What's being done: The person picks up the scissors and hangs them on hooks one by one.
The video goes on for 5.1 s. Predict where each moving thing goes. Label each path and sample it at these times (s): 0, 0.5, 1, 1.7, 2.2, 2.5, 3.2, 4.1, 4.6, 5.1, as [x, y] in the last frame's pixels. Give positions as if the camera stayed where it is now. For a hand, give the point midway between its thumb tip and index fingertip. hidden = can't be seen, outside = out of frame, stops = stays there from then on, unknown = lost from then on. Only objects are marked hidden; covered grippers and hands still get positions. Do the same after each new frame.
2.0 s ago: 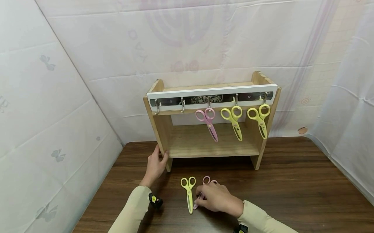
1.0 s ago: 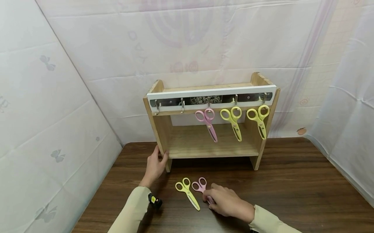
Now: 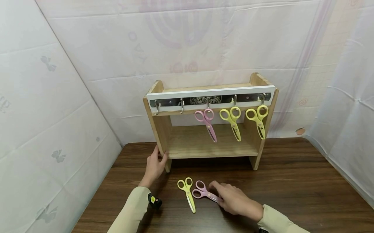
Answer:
pink scissors: [207, 194] [209, 194] [209, 195] [208, 186] [202, 166] [196, 157] [187, 131] [186, 126] stops
right hand: [209, 197] [215, 200] [215, 201] [214, 188] [210, 167] [205, 158] [193, 139] [189, 136] [189, 138] [185, 139]

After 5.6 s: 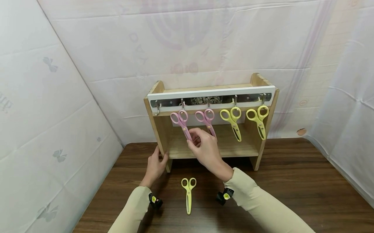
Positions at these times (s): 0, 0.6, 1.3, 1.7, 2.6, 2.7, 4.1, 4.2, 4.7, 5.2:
right hand: [183, 137] [183, 138] [182, 138] [183, 138] [186, 152] [185, 156] [176, 198] [177, 200] [178, 203] [188, 200]

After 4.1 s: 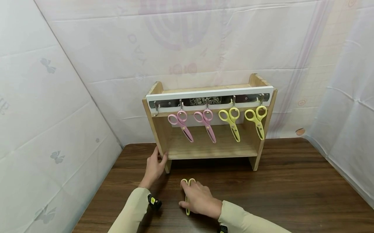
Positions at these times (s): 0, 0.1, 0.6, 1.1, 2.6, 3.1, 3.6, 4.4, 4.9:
yellow scissors: [187, 194] [187, 194] [186, 193] [184, 195] [186, 195] [186, 185] [183, 168] [163, 134] [160, 129]
right hand: [175, 198] [176, 200] [177, 203] [187, 200] [193, 199] [194, 188] [191, 172] [170, 145] [164, 142]

